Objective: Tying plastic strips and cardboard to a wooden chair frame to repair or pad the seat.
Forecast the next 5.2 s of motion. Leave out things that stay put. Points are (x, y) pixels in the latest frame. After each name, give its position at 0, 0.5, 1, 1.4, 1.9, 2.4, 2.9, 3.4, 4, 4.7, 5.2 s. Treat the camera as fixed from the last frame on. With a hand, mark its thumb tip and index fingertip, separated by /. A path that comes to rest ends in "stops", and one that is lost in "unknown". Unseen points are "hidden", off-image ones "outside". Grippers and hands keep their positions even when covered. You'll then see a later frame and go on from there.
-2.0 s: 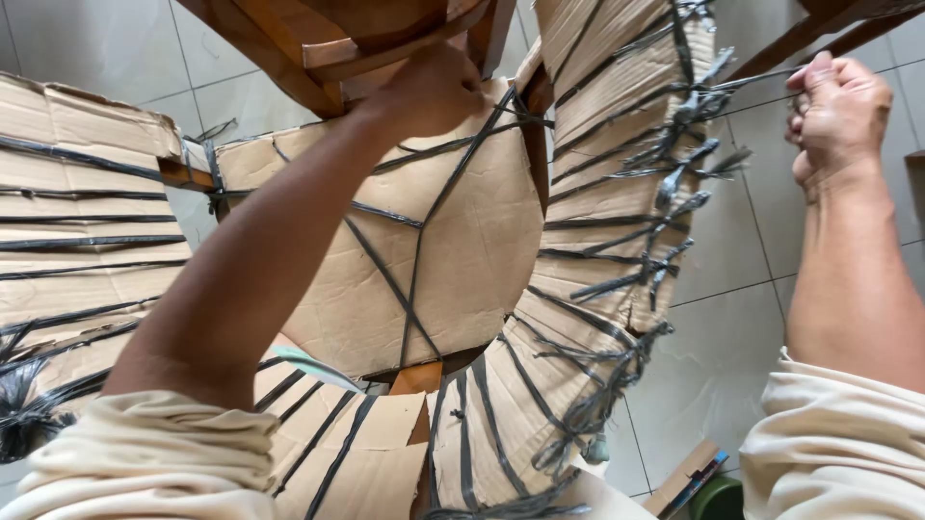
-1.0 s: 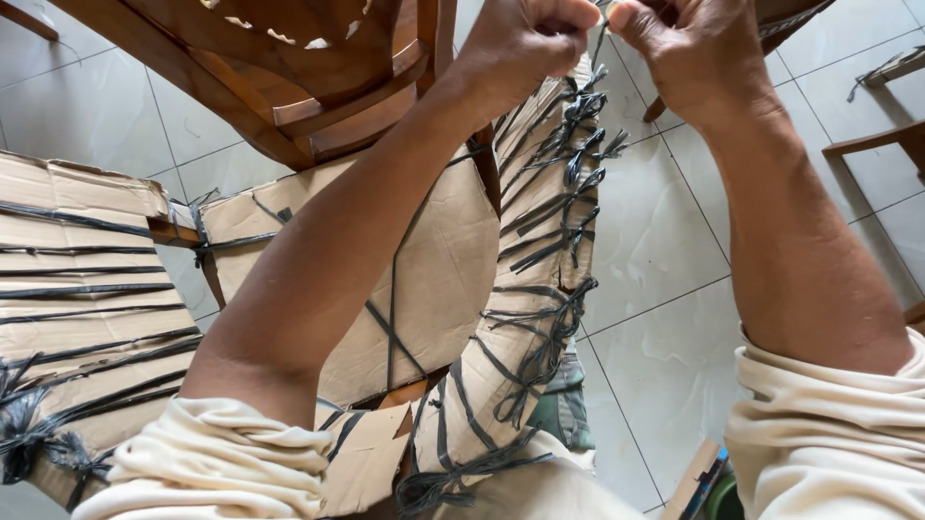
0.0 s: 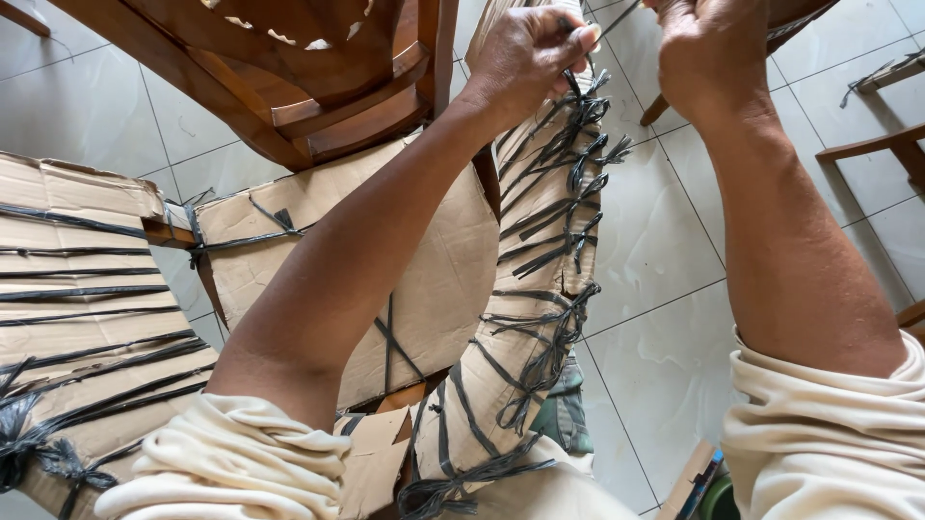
black plastic strip: (604, 32) (581, 51) (579, 58) (559, 66) (570, 57) (577, 71) (595, 76) (613, 51) (602, 54) (591, 69) (587, 68)
left hand: (593, 41)/(595, 40) (586, 46)/(582, 54) (579, 23)/(571, 52) (555, 27)/(547, 21) (561, 67)/(552, 74) (525, 74)/(530, 92) (576, 54)/(575, 60) (599, 75)/(602, 54) (606, 62)/(601, 57) (586, 54)/(579, 64) (572, 61)/(577, 13)
right hand: outside (590, 60)/(585, 19) (582, 69)/(581, 39) (571, 68)/(571, 71) (579, 58)/(580, 65) (627, 52)/(623, 72) (646, 73)/(641, 100) (657, 18)/(651, 26) (606, 50)/(602, 58) (593, 52)/(600, 60) (602, 51)/(592, 46)

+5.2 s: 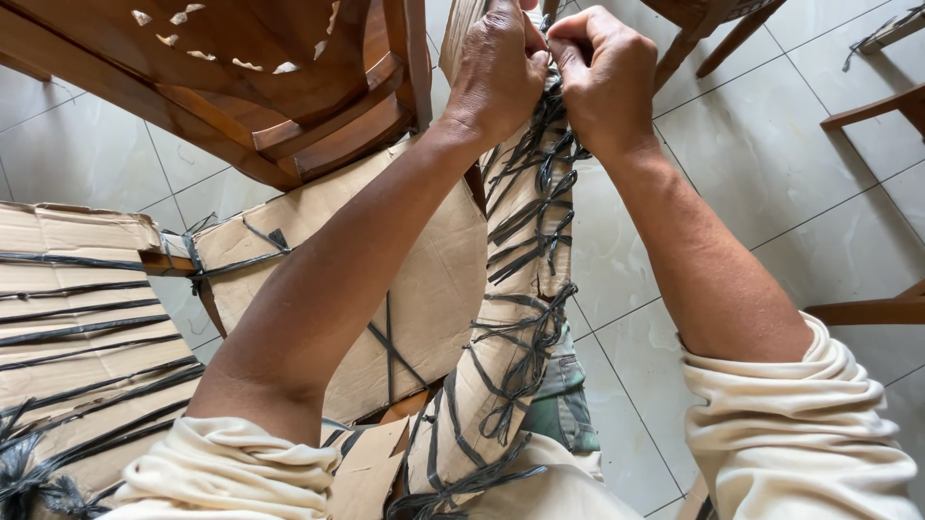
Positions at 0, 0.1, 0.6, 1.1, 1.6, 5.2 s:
left hand: (537, 54)/(535, 6) (533, 56)/(536, 21) (522, 64)/outside (536, 44)/(540, 53) (532, 54)/(532, 51) outside/(43, 504)
right hand: (562, 43)/(551, 39) (560, 46)/(549, 43) (565, 51)/(551, 53) stops

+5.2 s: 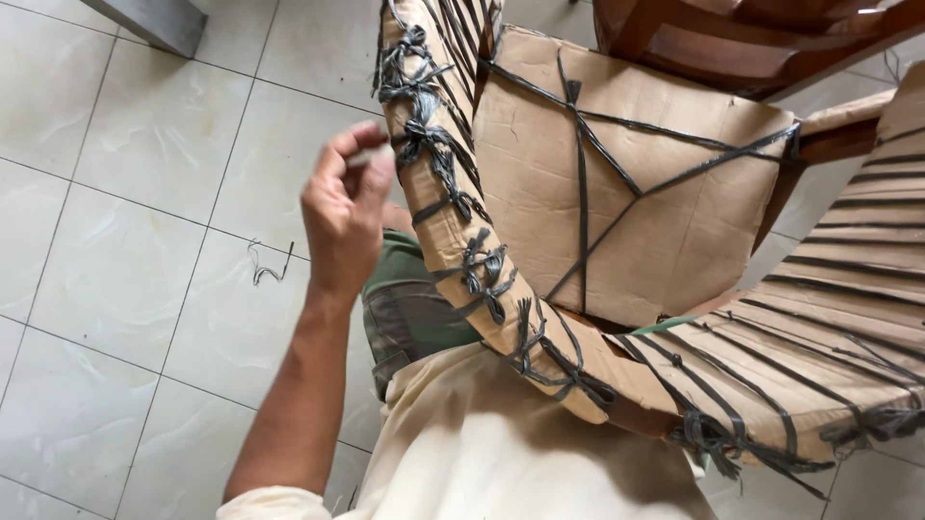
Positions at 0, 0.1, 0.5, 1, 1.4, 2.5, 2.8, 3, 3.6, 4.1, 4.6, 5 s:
black plastic strip: (569, 374) (569, 374) (569, 374) (569, 374) (569, 374) (569, 374) (569, 374) (569, 374) (590, 273) (588, 261) (588, 262) (580, 261)
left hand: (389, 151)/(380, 123) (410, 180)/(393, 139) (407, 187)/(390, 142) (409, 162)/(388, 120) (420, 157)/(409, 121) (509, 238)/(515, 232) (515, 242)/(520, 233) (544, 244)/(550, 232) (545, 258)/(560, 241) (542, 250)/(546, 220) (526, 229)/(533, 223) (502, 236)/(518, 214)

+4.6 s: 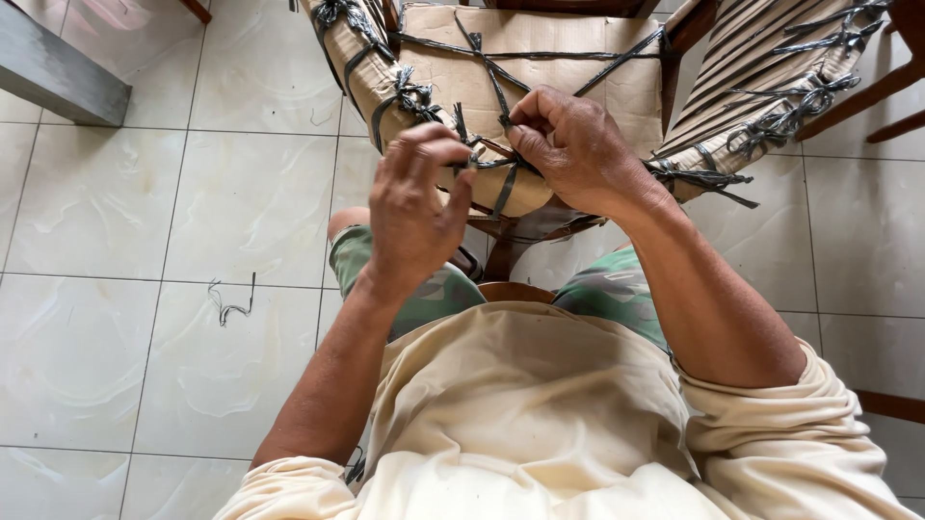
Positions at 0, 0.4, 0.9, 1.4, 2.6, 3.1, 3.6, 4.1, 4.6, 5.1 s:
black plastic strip: (509, 162) (502, 164) (500, 162) (502, 161) (507, 154) (513, 155) (519, 155) stops
left hand: (460, 169)/(462, 157) (439, 180)/(444, 149) (450, 181)/(432, 158) (457, 184)/(439, 159) (480, 191)/(468, 191) (478, 172)/(482, 148) (488, 165)/(490, 153) (506, 170)/(508, 162) (472, 192)/(450, 163) (460, 182)/(455, 166)

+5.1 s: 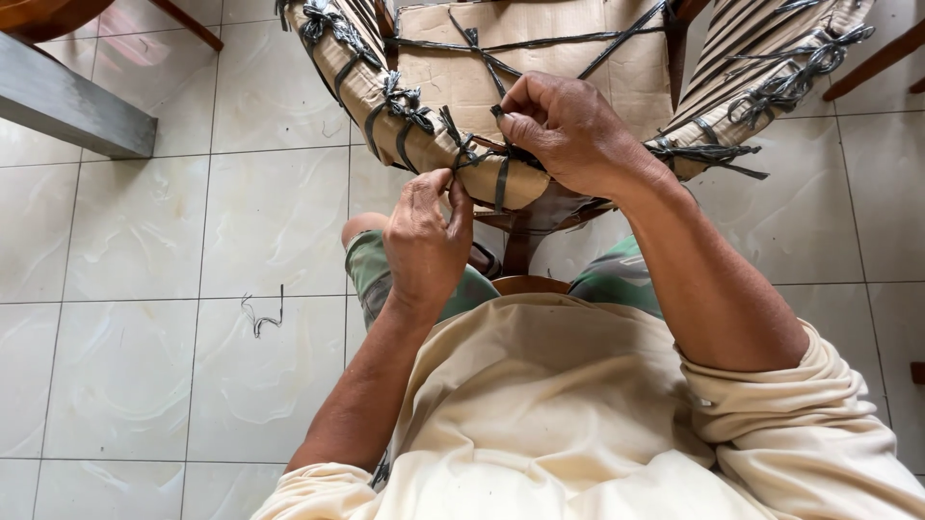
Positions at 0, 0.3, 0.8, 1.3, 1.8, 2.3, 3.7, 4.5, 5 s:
black plastic strip: (500, 152) (499, 152) (500, 152) (500, 153) (497, 150) (494, 150) (504, 157) (513, 143) (503, 129)
left hand: (452, 187)/(445, 172) (452, 186)/(449, 176) (457, 193)/(451, 178) (490, 188)/(472, 159) (485, 157)/(461, 118) (468, 148)/(473, 156) (497, 143)/(496, 147) (502, 149)/(501, 137) (501, 139)/(497, 145)
right hand: (507, 128)/(506, 126) (506, 127)/(505, 126) (509, 126)/(508, 125) (507, 127)/(507, 127) (507, 127)/(506, 127) (491, 143)/(492, 139) (520, 160)/(514, 135) (526, 94)/(512, 83) (524, 70)/(511, 49)

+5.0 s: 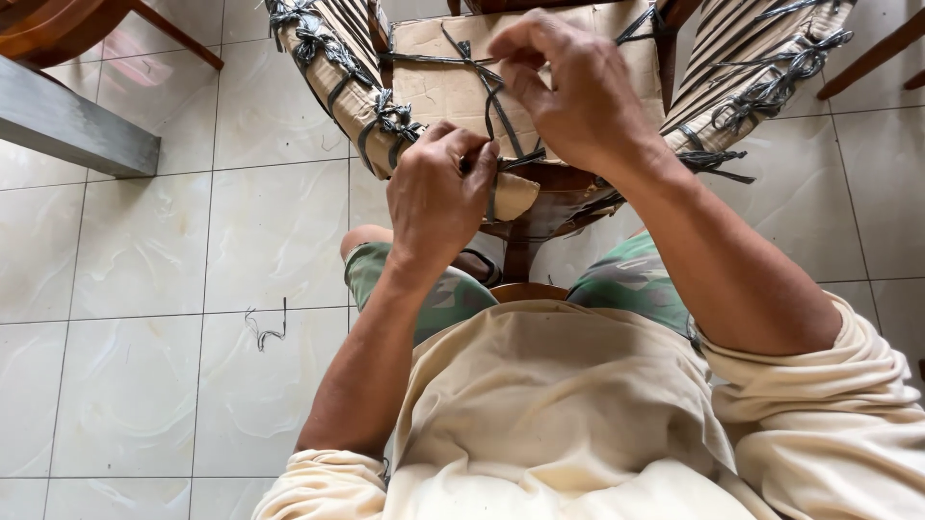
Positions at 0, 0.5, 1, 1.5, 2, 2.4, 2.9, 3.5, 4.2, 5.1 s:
black plastic strip: (491, 137) (489, 153) (499, 165) (503, 163) (513, 147) (523, 168) (528, 155) (546, 137) (549, 143) (537, 167)
left hand: (490, 147)/(487, 153) (477, 142)/(474, 139) (498, 204)/(491, 196) (500, 199)/(485, 177) (503, 174)/(494, 174) (514, 226)/(514, 189) (532, 206)/(533, 205) (544, 183)/(546, 178) (549, 167)/(552, 134) (524, 159)/(502, 125)
right hand: (510, 78)/(495, 58) (514, 164)/(497, 154) (525, 156)/(512, 151) (516, 162)/(512, 155) (529, 123)/(519, 98) (571, 100)/(557, 64) (600, 79)/(600, 73) (599, 94)/(607, 90) (553, 135)/(568, 125) (555, 165)/(554, 153)

